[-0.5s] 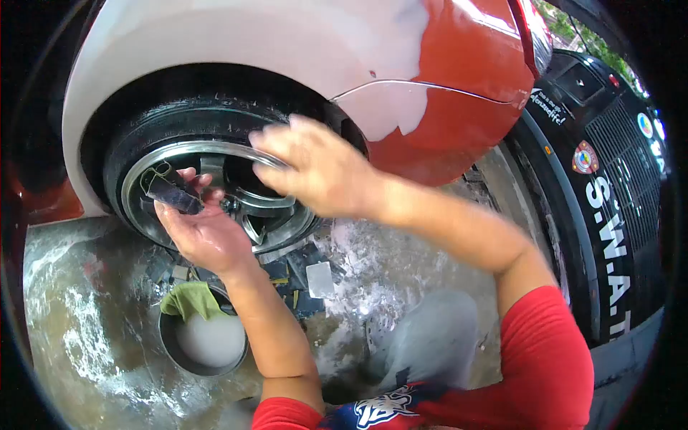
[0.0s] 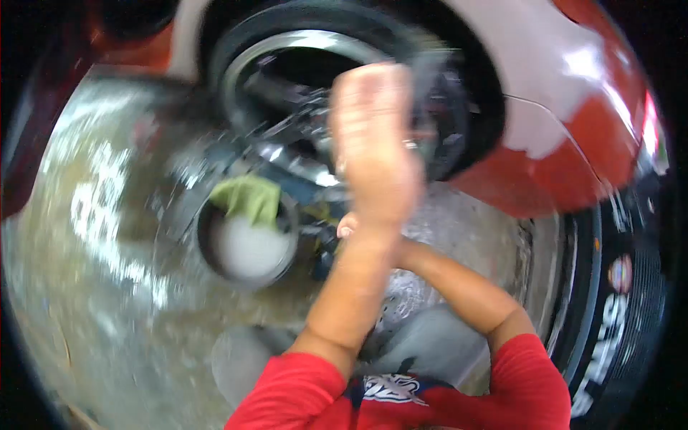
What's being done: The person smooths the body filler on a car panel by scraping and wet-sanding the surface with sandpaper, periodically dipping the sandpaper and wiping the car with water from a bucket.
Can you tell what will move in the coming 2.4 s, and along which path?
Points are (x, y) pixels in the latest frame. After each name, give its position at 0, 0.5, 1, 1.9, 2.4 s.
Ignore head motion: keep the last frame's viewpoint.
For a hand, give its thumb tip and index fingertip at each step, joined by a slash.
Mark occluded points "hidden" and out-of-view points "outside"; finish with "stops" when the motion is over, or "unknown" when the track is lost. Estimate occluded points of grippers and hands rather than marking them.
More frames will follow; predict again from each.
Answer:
dark folded sandpaper: (430, 67) (70, 209) (172, 124) (274, 79) (449, 154)
left hand: (374, 78)/(375, 63) (76, 218)/(76, 167) (169, 138)/(181, 99) (263, 89)/(280, 70) (445, 136)/(446, 145)
right hand: (340, 238)/(334, 237) (221, 268)/(224, 270) (527, 45)/(534, 23) (512, 149)/(542, 127) (456, 202)/(478, 158)

